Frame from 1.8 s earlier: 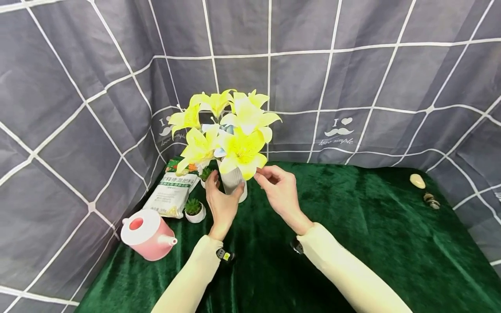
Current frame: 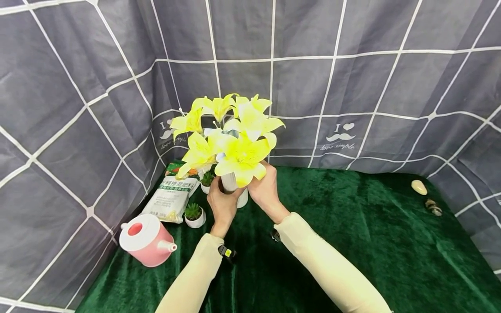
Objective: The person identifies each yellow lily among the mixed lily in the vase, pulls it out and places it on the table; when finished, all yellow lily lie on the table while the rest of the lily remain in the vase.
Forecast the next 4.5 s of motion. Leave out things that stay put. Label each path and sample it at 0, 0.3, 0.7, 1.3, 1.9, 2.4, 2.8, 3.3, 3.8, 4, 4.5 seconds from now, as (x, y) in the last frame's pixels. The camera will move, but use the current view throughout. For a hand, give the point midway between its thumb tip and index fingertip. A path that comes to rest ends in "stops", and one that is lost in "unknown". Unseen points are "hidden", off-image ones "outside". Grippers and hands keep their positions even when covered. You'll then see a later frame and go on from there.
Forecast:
yellow lily with short stem: (243, 160) (246, 161) (256, 162) (304, 158) (387, 152) (402, 155) (396, 171) (388, 179) stops
right hand: (244, 164) (245, 164) (251, 165) (284, 158) (356, 163) (394, 174) (397, 186) (392, 194) stops

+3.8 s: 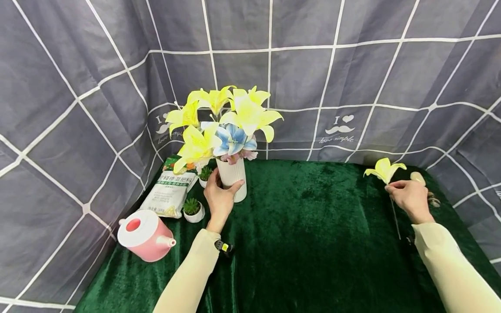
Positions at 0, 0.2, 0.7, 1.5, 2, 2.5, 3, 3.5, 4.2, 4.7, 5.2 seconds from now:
yellow lily with long stem: (252, 116) (252, 116) (252, 116) (252, 116) (252, 116) (252, 116) (253, 119) (263, 114) (281, 112) (281, 109) (297, 115)
right hand: (390, 187) (392, 187) (391, 189) (342, 161) (268, 147) (246, 141) (247, 144) (250, 139) (259, 133) (258, 131) (269, 130)

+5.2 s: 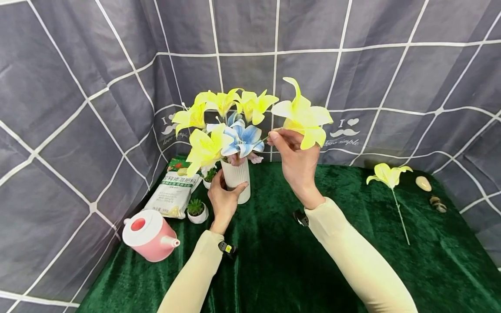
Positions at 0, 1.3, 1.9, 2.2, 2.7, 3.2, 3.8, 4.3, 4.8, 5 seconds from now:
yellow lily with long stem: (303, 117) (341, 114) (375, 122) (401, 128) (459, 133) (403, 123) (364, 156) (357, 165) stops
right hand: (275, 132) (305, 131) (330, 137) (350, 140) (395, 145) (391, 153) (366, 177) (361, 184) stops

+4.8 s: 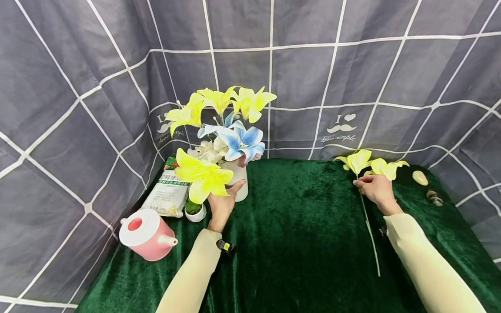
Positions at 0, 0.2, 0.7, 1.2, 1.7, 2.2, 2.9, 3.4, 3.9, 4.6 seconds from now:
yellow lily with short stem: (204, 176) (204, 176) (204, 176) (204, 176) (204, 176) (194, 174) (195, 172) (215, 170) (264, 170) (364, 146)
right hand: (358, 182) (361, 182) (342, 172) (273, 177) (232, 172) (225, 167) (224, 164) (229, 166) (248, 167) (319, 166)

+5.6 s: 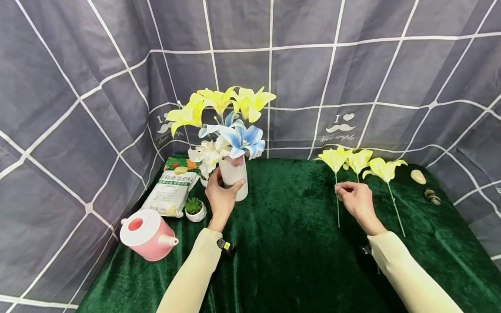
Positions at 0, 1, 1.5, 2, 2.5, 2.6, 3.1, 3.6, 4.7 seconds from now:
yellow lily with short stem: (335, 158) (333, 169) stops
yellow lily with long stem: (252, 102) (252, 102) (252, 102) (252, 102) (252, 102) (252, 102) (252, 102) (253, 103) (265, 95)
right hand: (339, 187) (338, 195) (343, 189) (327, 168) (288, 137) (279, 131) (255, 119) (246, 126) (252, 121)

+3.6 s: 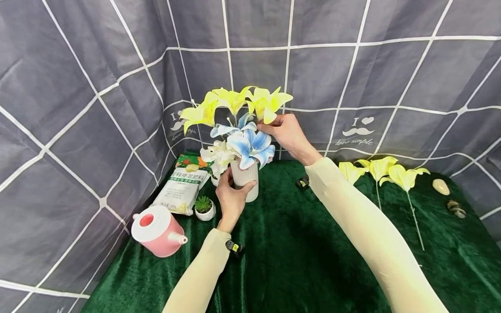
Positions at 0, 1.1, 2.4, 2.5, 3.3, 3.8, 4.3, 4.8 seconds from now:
yellow lily with long stem: (268, 103) (281, 96) (340, 71) (343, 74) (389, 72) (457, 72) (355, 112) (323, 149)
right hand: (260, 127) (266, 122) (309, 96) (311, 97) (349, 94) (397, 100) (347, 140) (322, 171)

